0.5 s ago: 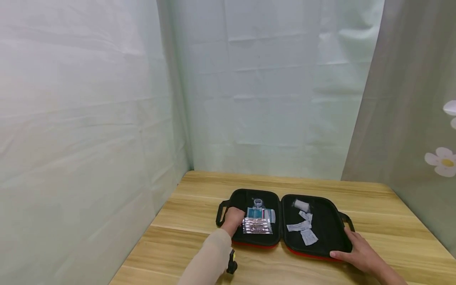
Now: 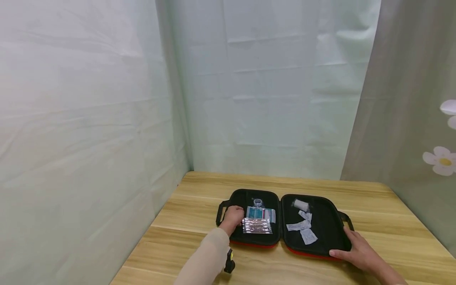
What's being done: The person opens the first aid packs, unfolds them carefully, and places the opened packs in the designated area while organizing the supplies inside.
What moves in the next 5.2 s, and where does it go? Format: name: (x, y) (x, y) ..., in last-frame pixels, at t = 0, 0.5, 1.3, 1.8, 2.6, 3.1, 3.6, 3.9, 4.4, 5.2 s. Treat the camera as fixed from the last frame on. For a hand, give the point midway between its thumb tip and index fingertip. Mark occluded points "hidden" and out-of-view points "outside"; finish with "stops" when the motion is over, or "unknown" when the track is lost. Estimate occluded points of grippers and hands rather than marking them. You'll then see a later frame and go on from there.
clear pack of cotton swabs: (257, 226) (257, 226) (257, 225) (248, 210) (228, 218) (233, 224) (233, 225) (233, 226) (234, 224) (239, 226)
left hand: (235, 211) (237, 216) (237, 221) (229, 205) (210, 211) (214, 218) (213, 221) (213, 223) (214, 222) (219, 222)

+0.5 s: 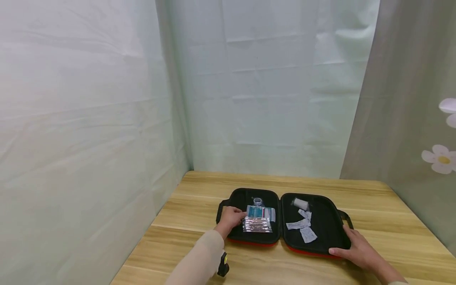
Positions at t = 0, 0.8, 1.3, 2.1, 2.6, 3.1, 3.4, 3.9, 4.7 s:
clear pack of cotton swabs: (257, 225) (257, 224) (248, 209) (228, 217) (233, 223) (233, 224) (233, 225) (234, 223) (239, 225)
left hand: (237, 215) (237, 220) (229, 204) (210, 211) (215, 217) (213, 220) (213, 222) (214, 221) (219, 222)

